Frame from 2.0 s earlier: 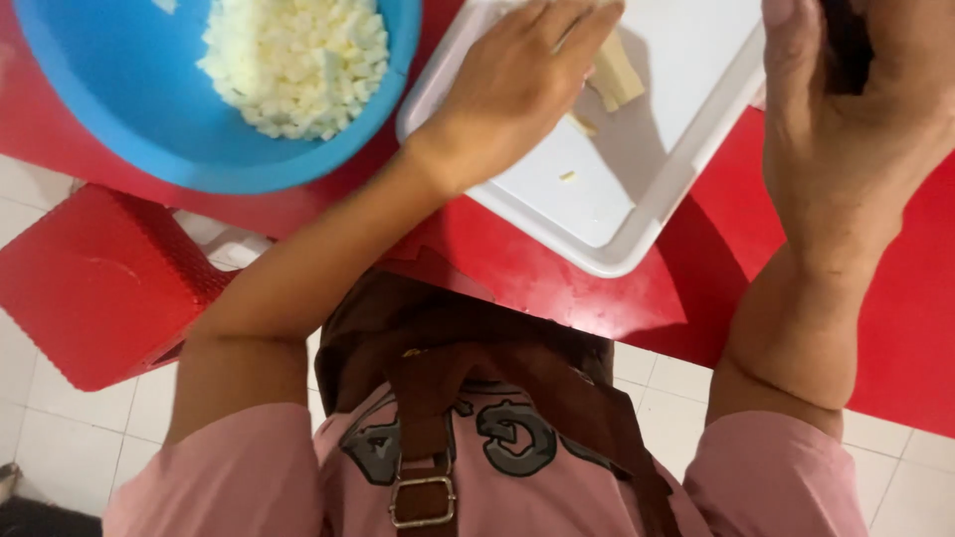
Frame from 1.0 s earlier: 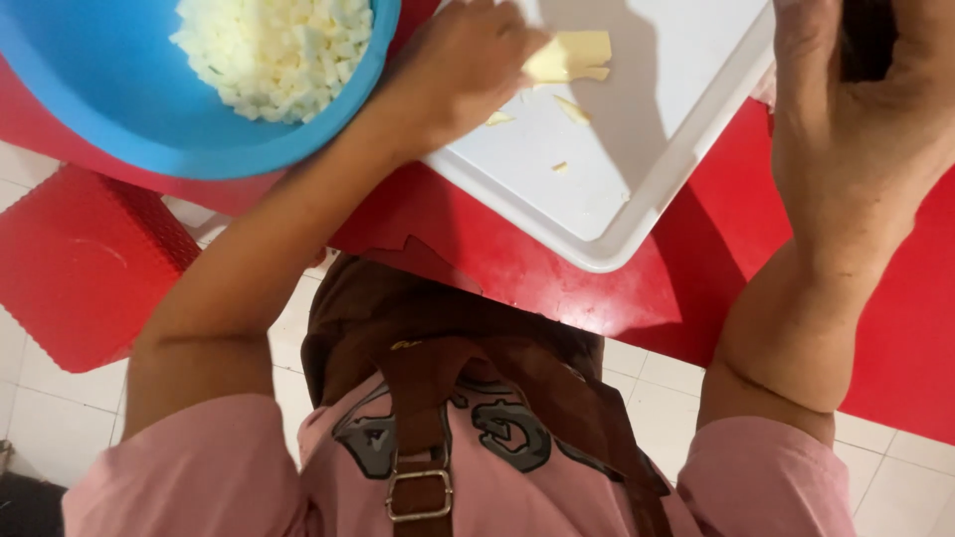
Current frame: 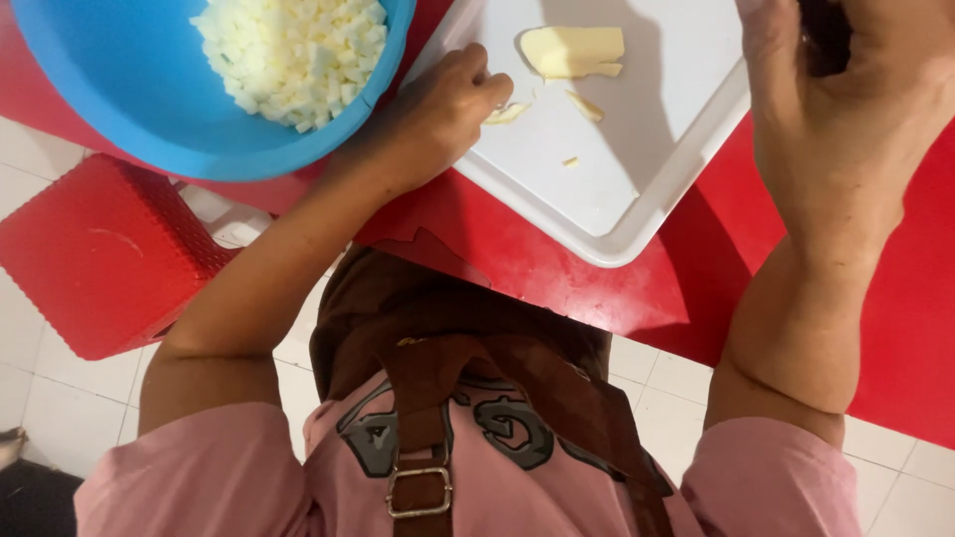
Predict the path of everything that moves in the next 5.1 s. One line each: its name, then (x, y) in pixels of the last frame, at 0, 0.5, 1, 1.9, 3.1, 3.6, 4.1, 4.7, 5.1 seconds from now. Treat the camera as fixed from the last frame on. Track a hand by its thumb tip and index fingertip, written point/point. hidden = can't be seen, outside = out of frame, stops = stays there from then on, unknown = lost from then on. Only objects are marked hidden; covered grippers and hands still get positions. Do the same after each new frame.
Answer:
black-handled kitchen knife: (824, 27) outside outside outside (305, 10) outside outside outside outside
pale yellow peeled vegetable slab: (570, 51) (570, 51) (570, 51) (570, 51) (570, 51) (570, 51) (570, 51) (606, 51) (604, 57)
small pale vegetable piece: hidden (527, 60) outside outside outside hidden hidden hidden hidden
left hand: (450, 112)/(469, 115) (525, 77)/(539, 64) outside outside outside outside outside (576, 87)/(583, 44) (565, 43)/(564, 47)
right hand: outside/(792, 27) outside/(787, 5) (578, 68)/outside (419, 36)/outside (372, 62)/outside (398, 40)/outside (604, 14)/outside (748, 28)/outside (756, 26)/outside

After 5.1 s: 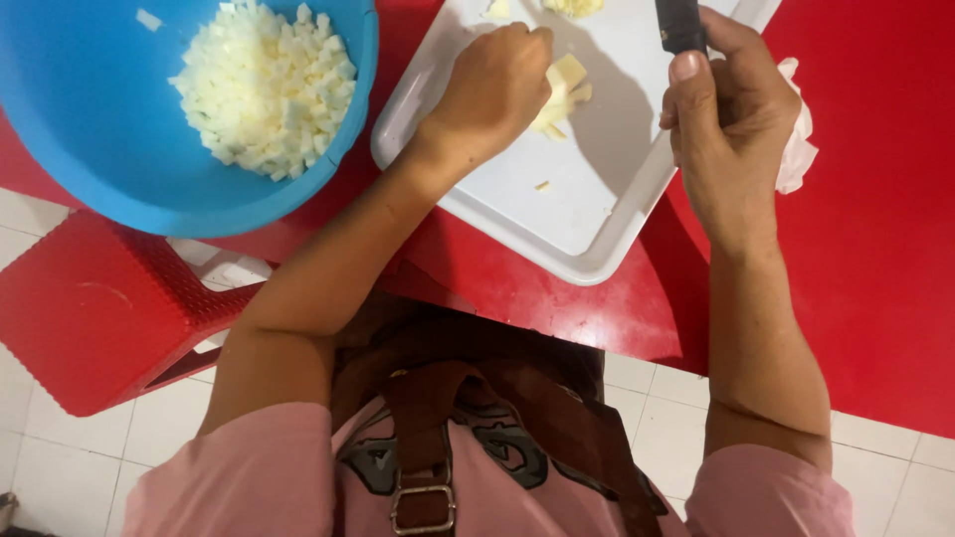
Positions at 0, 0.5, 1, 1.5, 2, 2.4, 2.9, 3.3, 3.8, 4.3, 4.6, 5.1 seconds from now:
black-handled kitchen knife: (677, 18) (670, 16) (666, 18) (621, 30) (574, 41) (584, 78) (568, 72) (541, 81) (534, 75) (540, 79) (546, 73) (533, 80)
pale yellow peeled vegetable slab: (561, 87) (571, 81) (561, 86) (549, 50) (553, 68) (530, 63) (510, 47) (497, 37) stops
left hand: (524, 75)/(523, 79) (528, 92)/(541, 85) (556, 124)/(536, 87) (555, 50)/(574, 20) (513, 47)/(558, 29) (500, 15)/(566, 14) (488, 25)/outside (474, 23)/outside (478, 15)/outside (502, 35)/outside (496, 33)/outside (485, 26)/outside
right hand: (688, 56)/(685, 19) (679, 58)/(672, 25) (677, 58)/(668, 27) (641, 81)/(641, 40) (555, 112)/(589, 107) (565, 126)/(595, 48) (610, 159)/(607, 106) (590, 163)/(576, 111) (587, 160)/(573, 114) (587, 159)/(574, 105) (592, 158)/(582, 106) (586, 166)/(569, 114)

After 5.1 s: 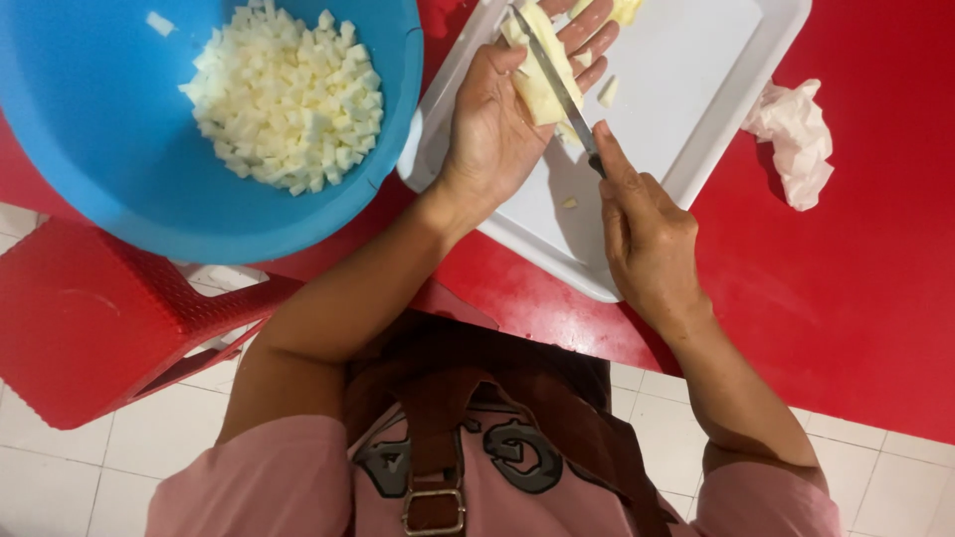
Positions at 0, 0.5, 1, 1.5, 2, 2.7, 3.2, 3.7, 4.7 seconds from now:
black-handled kitchen knife: (567, 101) (570, 109) (580, 118) (570, 102) (586, 98) (629, 98) (645, 105) (698, 95) (632, 89)
pale yellow peeled vegetable slab: (540, 67) (550, 65) (556, 61) (547, 69) (546, 71) (550, 66) (615, 137) (614, 143) (561, 189)
left hand: (525, 49)/(574, 1) (544, 59)/outside (565, 70)/(595, 10) (529, 44)/(589, 8) (525, 30)/(585, 7) (506, 25)/outside (593, 94)/(618, 108) (589, 167)/(613, 95) (581, 192)/(568, 169)
right hand: (616, 188)/(606, 139) (605, 186)/(600, 139) (612, 186)/(608, 128) (613, 187)/(609, 131) (622, 183)/(623, 123) (639, 173)/(649, 126) (590, 187)/(636, 169) (654, 158)/(656, 168) (587, 165)/(598, 147)

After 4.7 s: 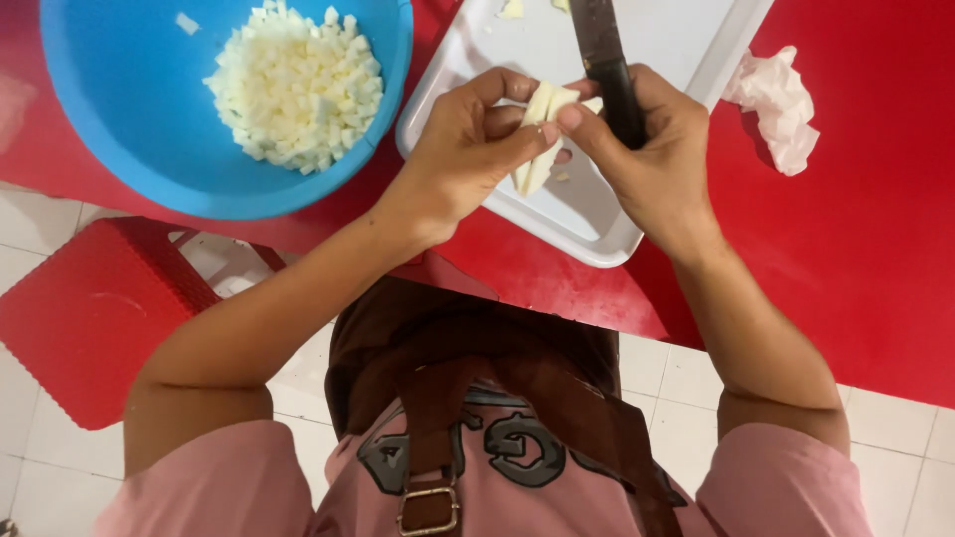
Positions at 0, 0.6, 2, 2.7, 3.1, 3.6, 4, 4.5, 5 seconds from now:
black-handled kitchen knife: (598, 36) outside (324, 55) (322, 54) (312, 52) (311, 54) (318, 43) (211, 23) (222, 6)
pale yellow peeled vegetable slab: (542, 134) (309, 71) (188, 64) (200, 63) (202, 59) (202, 59) (206, 64) (254, 64) (261, 69)
left hand: (557, 131)/(546, 114) (296, 37)/(346, 12) (178, 23)/(212, 0) (195, 32)/outside (203, 36)/(229, 1) (196, 33)/outside (179, 20)/outside (214, 28)/outside (234, 45)/(256, 26)
right hand: (563, 111)/(574, 95) (436, 5)/outside (417, 101)/(369, 53) (410, 103)/(360, 51) (393, 103)/(346, 43) (399, 106)/(346, 50) (386, 79)/(354, 36) (269, 102)/(312, 81) (259, 78)/(330, 99)

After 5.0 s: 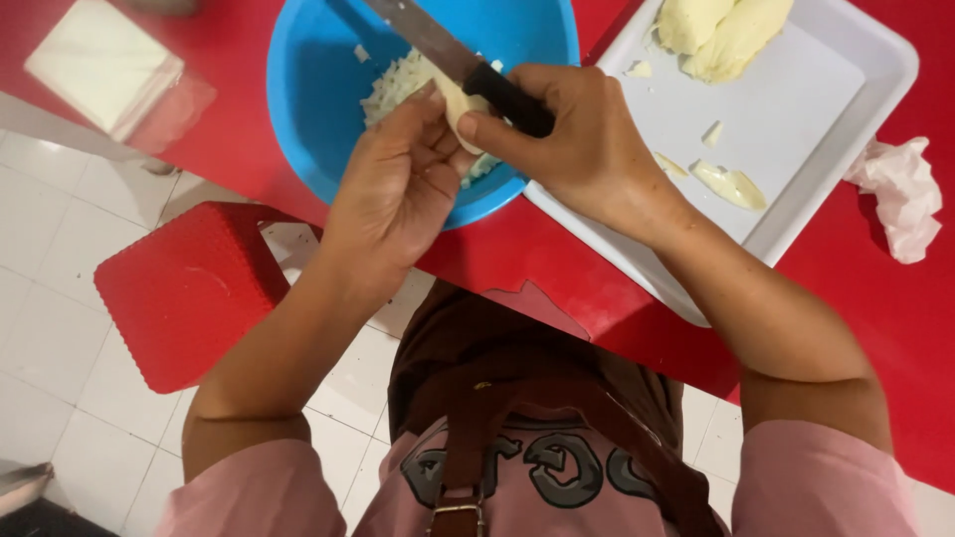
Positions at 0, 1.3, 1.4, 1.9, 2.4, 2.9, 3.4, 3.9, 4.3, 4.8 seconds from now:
black-handled kitchen knife: (452, 58) (501, 108) (498, 108) (496, 116) (502, 101) (498, 107) (490, 108) (478, 114) (486, 104) (481, 115)
pale yellow peeled vegetable slab: (463, 110) (401, 93) stops
left hand: (445, 88)/(462, 73) (406, 73)/(430, 64) (409, 77)/(433, 63) (415, 89)/(435, 62) (417, 84)/(438, 57) (413, 85)/(433, 52) (414, 81)/(428, 45) (409, 76)/(424, 36) (408, 79)/(424, 47) (411, 86)/(429, 34)
right hand: (462, 119)/(518, 144) (569, 159)/(544, 115) (566, 162)/(540, 116) (561, 169)/(535, 122) (559, 160)/(536, 103) (562, 162)/(538, 107) (550, 164)/(525, 108) (550, 167)/(522, 115) (545, 158)/(522, 102) (546, 165)/(516, 110)

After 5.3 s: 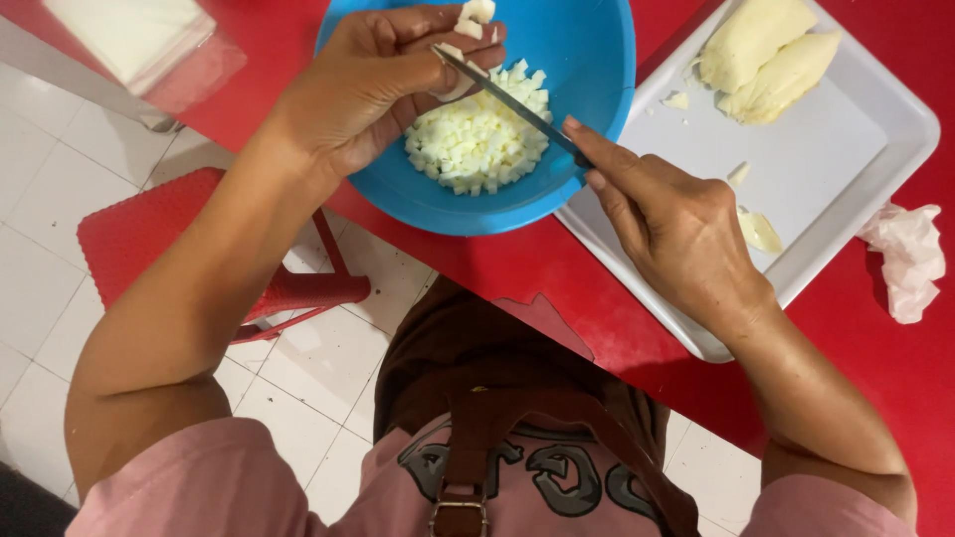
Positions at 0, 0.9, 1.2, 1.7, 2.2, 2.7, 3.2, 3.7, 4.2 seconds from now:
black-handled kitchen knife: (537, 122) (536, 118) (533, 128) (547, 113) (538, 126) (543, 114) (554, 110) (538, 112) (557, 113)
pale yellow peeled vegetable slab: (452, 75) (447, 62) (452, 75) (458, 50) (459, 61) (455, 45) (459, 37) (458, 49) (442, 45)
left hand: (464, 75)/(489, 28) (421, 3)/outside (427, 13)/(486, 16) (454, 60)/outside (460, 74)/outside (462, 55)/(491, 7) (457, 52)/(488, 14) (467, 66)/(494, 45) (444, 54)/(460, 33)
right hand: (596, 185)/(580, 128) (592, 185)/(579, 128) (588, 187)/(570, 130) (597, 181)/(585, 118) (588, 188)/(572, 126) (595, 180)/(583, 120) (606, 174)/(596, 116) (597, 175)/(583, 123) (607, 174)/(596, 120)

